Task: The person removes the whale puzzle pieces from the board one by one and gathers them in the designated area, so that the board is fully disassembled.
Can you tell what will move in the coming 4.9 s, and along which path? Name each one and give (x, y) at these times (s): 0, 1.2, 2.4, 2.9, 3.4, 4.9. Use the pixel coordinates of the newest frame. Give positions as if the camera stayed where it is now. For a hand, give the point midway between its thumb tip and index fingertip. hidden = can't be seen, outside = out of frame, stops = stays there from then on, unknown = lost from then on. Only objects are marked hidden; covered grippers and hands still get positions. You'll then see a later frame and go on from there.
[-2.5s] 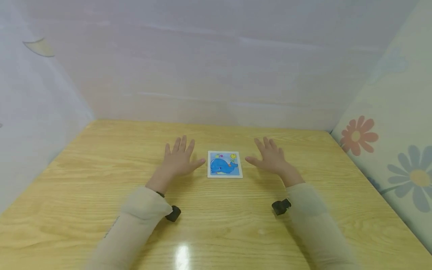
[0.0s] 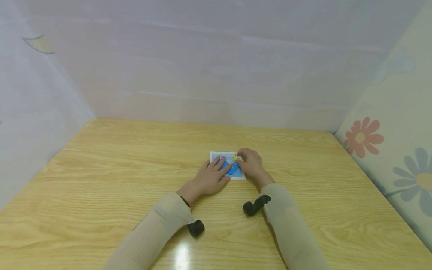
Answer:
puzzle piece with yellow sun: (236, 157) (237, 157) (242, 153) (263, 151) (281, 154) (285, 159)
right hand: (231, 157) (232, 156) (238, 152) (257, 151) (277, 153) (283, 156)

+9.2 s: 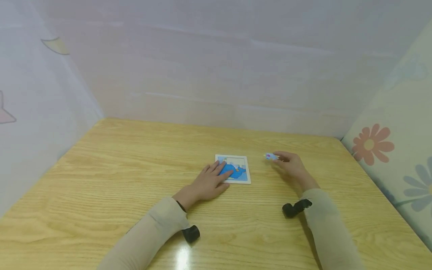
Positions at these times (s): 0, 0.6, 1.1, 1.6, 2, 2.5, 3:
puzzle piece with pink spot: (271, 157) (280, 158) (280, 160) (278, 161) stops
right hand: (267, 157) (277, 159) stops

